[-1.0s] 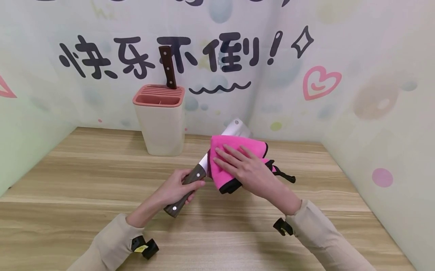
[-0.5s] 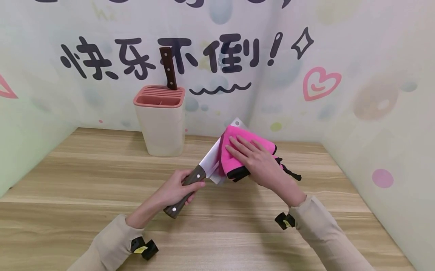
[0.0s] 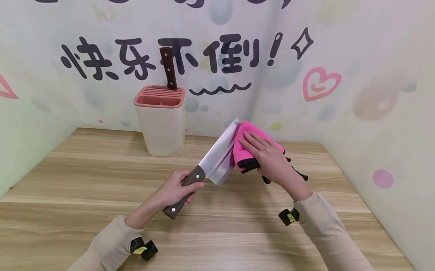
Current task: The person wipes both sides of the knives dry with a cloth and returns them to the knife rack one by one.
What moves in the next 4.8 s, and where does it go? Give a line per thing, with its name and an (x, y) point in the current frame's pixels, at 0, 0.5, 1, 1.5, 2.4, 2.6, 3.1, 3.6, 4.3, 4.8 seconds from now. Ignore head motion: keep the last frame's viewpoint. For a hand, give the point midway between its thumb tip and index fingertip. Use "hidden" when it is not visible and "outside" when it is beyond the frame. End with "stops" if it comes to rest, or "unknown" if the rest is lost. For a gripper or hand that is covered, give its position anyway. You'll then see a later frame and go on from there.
pink cloth with black trim: (256, 147) (258, 147) (248, 151) (238, 163) (236, 171) (241, 165) (253, 150) (258, 149) (244, 163) (237, 170)
left hand: (201, 186) (202, 186) (203, 185) (203, 183) (202, 183) (202, 183) (203, 186) (204, 186) (205, 181) (204, 176)
right hand: (249, 151) (250, 152) (236, 159) (225, 167) (227, 175) (231, 170) (243, 158) (246, 156) (235, 169) (227, 176)

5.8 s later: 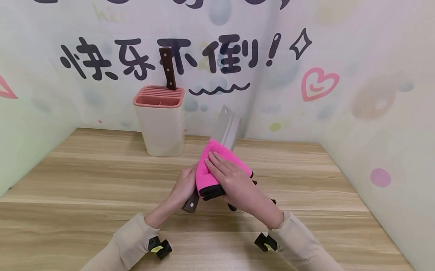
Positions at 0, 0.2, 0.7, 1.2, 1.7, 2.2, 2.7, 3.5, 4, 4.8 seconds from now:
steel cleaver with dark wooden handle: (220, 137) (220, 136) (211, 142) (210, 142) (209, 143) (211, 145) (216, 144) (221, 138) (216, 141) (212, 144)
pink cloth with black trim: (220, 169) (219, 170) (217, 181) (216, 197) (216, 206) (218, 197) (224, 178) (226, 173) (223, 177) (218, 198)
right hand: (211, 177) (210, 179) (204, 187) (200, 205) (201, 217) (205, 205) (211, 185) (216, 178) (208, 184) (202, 207)

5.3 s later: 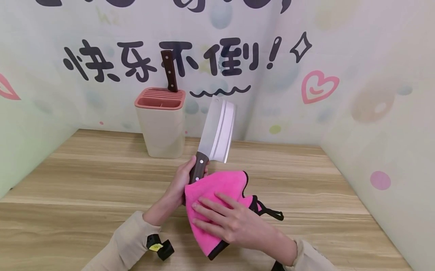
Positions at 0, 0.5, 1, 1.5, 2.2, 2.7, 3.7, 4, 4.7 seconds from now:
steel cleaver with dark wooden handle: (211, 145) (214, 146) (215, 147) (217, 144) (216, 142) (210, 144) (209, 145) (203, 146) (201, 147)
pink cloth with black trim: (216, 209) (221, 199) (224, 186) (223, 179) (223, 178) (215, 194) (214, 204) (215, 203) (222, 188)
right hand: (202, 220) (207, 207) (212, 191) (217, 180) (210, 182) (199, 201) (198, 212) (202, 209) (210, 191)

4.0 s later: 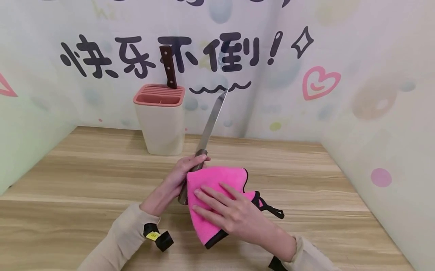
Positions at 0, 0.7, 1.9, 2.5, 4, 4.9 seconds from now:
pink cloth with black trim: (215, 201) (222, 186) (226, 178) (223, 191) (222, 201) (228, 177)
right hand: (202, 207) (210, 189) (210, 183) (208, 202) (210, 206) (215, 181)

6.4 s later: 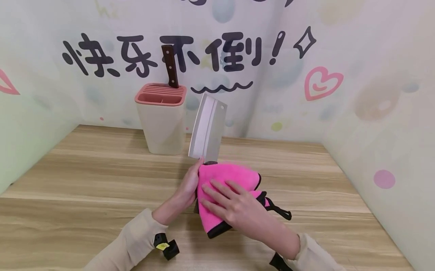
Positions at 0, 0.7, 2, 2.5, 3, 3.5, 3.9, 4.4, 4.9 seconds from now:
steel cleaver with dark wooden handle: (205, 148) (205, 145) (206, 148) (208, 147) (205, 159) (209, 162) (209, 165) stops
pink cloth with black trim: (226, 194) (224, 209) (229, 189) (230, 177) (235, 168) (245, 157) (250, 152) (255, 149) (252, 153)
left hand: (208, 163) (210, 160) (210, 160) (212, 162) (217, 180) (213, 186) (212, 187) stops
right hand: (210, 204) (209, 219) (216, 195) (218, 183) (223, 173) (234, 164) (239, 159) (249, 155) (236, 158)

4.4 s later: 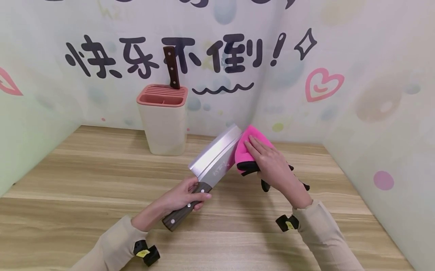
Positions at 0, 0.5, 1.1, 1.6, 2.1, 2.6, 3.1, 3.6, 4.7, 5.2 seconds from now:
steel cleaver with dark wooden handle: (210, 167) (210, 166) (205, 164) (204, 166) (210, 166) (212, 168) (213, 169) (212, 169) (201, 168) (212, 168)
pink cloth with black trim: (256, 150) (253, 154) (236, 168) (235, 174) (244, 164) (253, 155) (258, 152) (249, 154) (230, 171) (225, 174)
right hand: (250, 155) (237, 159) (223, 173) (221, 182) (231, 169) (239, 162) (247, 156) (235, 160) (214, 178) (208, 182)

